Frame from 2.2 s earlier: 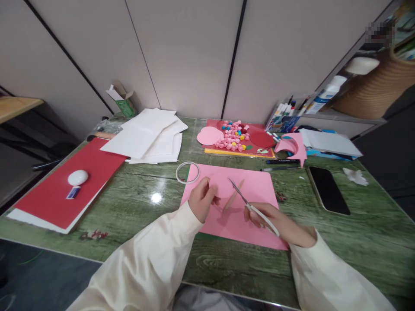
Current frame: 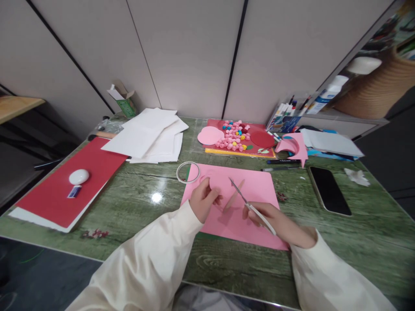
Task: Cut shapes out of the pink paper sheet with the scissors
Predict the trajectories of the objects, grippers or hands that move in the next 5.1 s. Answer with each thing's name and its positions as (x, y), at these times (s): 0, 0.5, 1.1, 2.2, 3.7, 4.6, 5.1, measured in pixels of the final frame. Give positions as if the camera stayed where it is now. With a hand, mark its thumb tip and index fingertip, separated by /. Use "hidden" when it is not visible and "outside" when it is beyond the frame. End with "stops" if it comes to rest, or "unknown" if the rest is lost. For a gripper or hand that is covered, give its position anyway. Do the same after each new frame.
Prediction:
left hand: (219, 188)/(217, 190) (219, 188)/(218, 193) (220, 188)/(217, 193) (226, 193)/(223, 199) (219, 187)/(216, 190) stops

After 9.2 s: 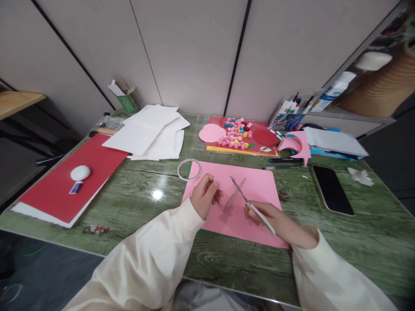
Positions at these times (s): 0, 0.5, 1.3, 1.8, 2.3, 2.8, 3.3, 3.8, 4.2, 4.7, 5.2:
left hand: (218, 181)/(216, 187) (229, 191)/(226, 196) (226, 188)/(224, 193) (223, 185)/(219, 191) (222, 185)/(220, 192) (223, 185)/(219, 192) (218, 181)/(216, 187) (226, 186)/(224, 192) (228, 190)/(224, 196) (225, 187)/(222, 193) (223, 186)/(220, 193)

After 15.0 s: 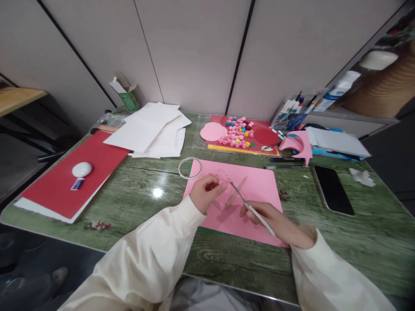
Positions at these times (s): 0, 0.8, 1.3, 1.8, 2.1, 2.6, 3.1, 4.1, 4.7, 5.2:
left hand: (227, 185)/(221, 190) (225, 184)/(220, 188) (217, 182)/(224, 190) (217, 178)/(222, 178) (224, 184)/(221, 181) (227, 186)/(221, 191) (225, 184)/(221, 188) (225, 184)/(221, 188) (225, 188)/(221, 189) (222, 184)/(220, 188)
right hand: (245, 213)/(243, 219) (246, 213)/(246, 222) (245, 219)/(249, 231) (248, 215)/(245, 221) (246, 214)/(243, 217) (245, 216)/(243, 219) (245, 214)/(241, 219) (244, 213)/(242, 220) (246, 215)/(243, 220) (245, 215)/(245, 222)

